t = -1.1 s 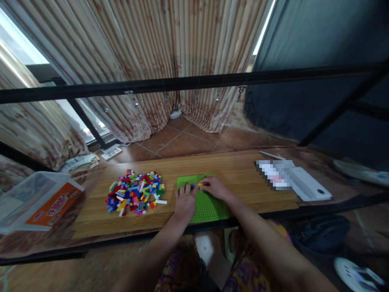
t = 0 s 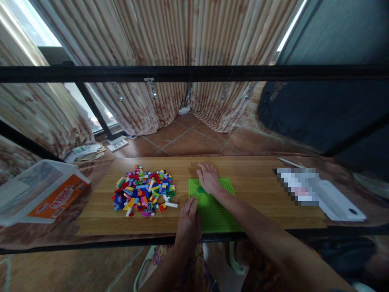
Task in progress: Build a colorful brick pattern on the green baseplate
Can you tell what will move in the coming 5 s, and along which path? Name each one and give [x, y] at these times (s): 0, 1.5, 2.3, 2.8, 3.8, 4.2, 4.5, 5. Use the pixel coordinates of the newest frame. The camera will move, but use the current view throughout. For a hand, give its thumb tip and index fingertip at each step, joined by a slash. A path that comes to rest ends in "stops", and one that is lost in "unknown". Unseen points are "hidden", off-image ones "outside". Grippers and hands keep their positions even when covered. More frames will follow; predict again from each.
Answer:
left hand: [194, 215]/[198, 200] [195, 216]/[201, 203] [196, 215]/[200, 203] [151, 209]/[144, 208] [206, 190]/[206, 189] [200, 199]/[202, 184] [201, 197]/[199, 183] [196, 197]/[198, 176]
right hand: [199, 170]/[197, 165] [191, 173]/[196, 164] [192, 172]/[198, 166] [194, 171]/[195, 169] [204, 189]/[200, 182] [216, 185]/[216, 178] [212, 194]/[212, 190] [201, 189]/[202, 190]

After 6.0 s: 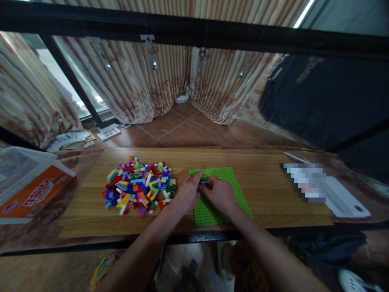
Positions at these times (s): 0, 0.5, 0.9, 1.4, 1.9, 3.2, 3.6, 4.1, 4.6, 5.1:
green baseplate: [218, 195] [218, 195] [218, 195] [218, 195] [217, 195] [211, 192] stops
left hand: [196, 192]/[203, 173] [197, 192]/[199, 179] [196, 193]/[199, 189] [196, 193]/[199, 190] [196, 193]/[200, 191] [188, 189]/[196, 179] [192, 190]/[200, 180] stops
right hand: [202, 186]/[205, 187] [205, 188]/[208, 193] [203, 186]/[207, 191] [202, 187]/[207, 192] [201, 187]/[206, 191] [221, 171]/[220, 179] [213, 176]/[210, 177] [213, 176]/[210, 178] [213, 176]/[210, 178] [208, 177]/[205, 179]

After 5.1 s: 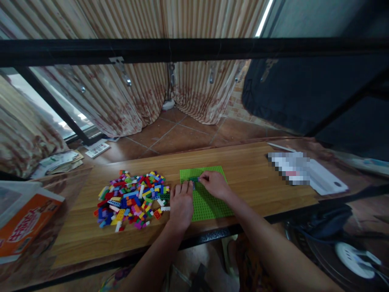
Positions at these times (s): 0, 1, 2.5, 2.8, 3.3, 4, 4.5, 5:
left hand: [186, 194]/[192, 183] [189, 201]/[195, 189] [178, 186]/[183, 178] [176, 185]/[181, 177] [188, 190]/[190, 180] [194, 193]/[196, 184] stops
right hand: [200, 179]/[198, 181] [200, 177]/[199, 180] [204, 176]/[205, 177] [206, 176]/[205, 177] [210, 174]/[207, 173] [206, 177]/[204, 177] stops

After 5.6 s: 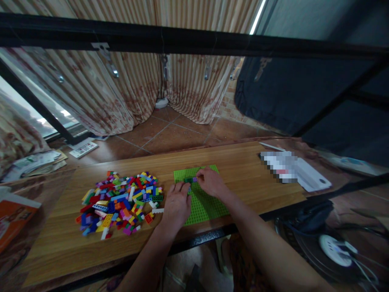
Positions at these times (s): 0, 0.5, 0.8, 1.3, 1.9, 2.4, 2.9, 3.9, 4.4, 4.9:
left hand: [188, 196]/[191, 185] [188, 196]/[191, 185] [188, 196]/[191, 185] [188, 196]/[190, 186] [188, 198]/[190, 187] [186, 194]/[189, 186] [148, 177]/[152, 172] [153, 180]/[157, 175] [179, 193]/[185, 188] [182, 199]/[187, 187]
right hand: [199, 178]/[197, 179] [199, 178]/[197, 178] [199, 178]/[196, 179] [196, 179]/[196, 179] [196, 180]/[195, 180] [197, 178]/[196, 179] [174, 198]/[173, 201] [187, 185]/[183, 185] [193, 197]/[192, 195] [192, 196]/[190, 192]

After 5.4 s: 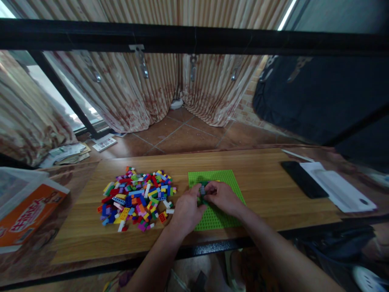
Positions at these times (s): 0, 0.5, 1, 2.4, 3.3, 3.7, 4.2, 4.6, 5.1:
left hand: [202, 206]/[202, 186] [203, 205]/[201, 185] [203, 207]/[200, 185] [204, 205]/[200, 186] [201, 201]/[201, 186] [200, 201]/[201, 188] [199, 202]/[201, 189] [211, 207]/[207, 186] [217, 209]/[208, 186]
right hand: [206, 198]/[205, 195] [206, 199]/[207, 197] [205, 195]/[208, 197] [206, 197]/[208, 202] [209, 206]/[209, 199] [209, 206]/[209, 199] [209, 206]/[208, 200] [210, 184]/[212, 187] [208, 181]/[205, 183]

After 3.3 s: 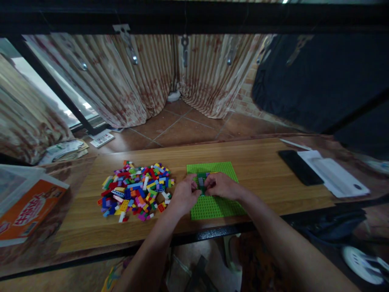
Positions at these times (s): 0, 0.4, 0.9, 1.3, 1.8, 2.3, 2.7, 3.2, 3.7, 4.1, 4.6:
blue and lime green brick piece: hidden hidden hidden hidden hidden hidden hidden hidden [164, 181] [172, 178] [198, 180]
small yellow brick: hidden hidden hidden hidden hidden hidden hidden hidden hidden [176, 178] [200, 187]
left hand: [198, 192]/[199, 177] [198, 192]/[198, 179] [196, 192]/[198, 180] [208, 197]/[204, 177] [214, 198]/[205, 177] [214, 194]/[207, 174] [213, 196]/[210, 174] [209, 194]/[203, 171] [155, 171]/[158, 165] [168, 174]/[168, 171] [201, 184]/[199, 180]
right hand: [206, 195]/[206, 189] [206, 195]/[206, 189] [206, 195]/[205, 190] [207, 175]/[209, 178] [205, 172]/[202, 174] [198, 172]/[200, 167] [196, 172]/[198, 166] [195, 167]/[194, 162] [174, 187]/[166, 181] [178, 183]/[172, 175] [202, 191]/[196, 185]

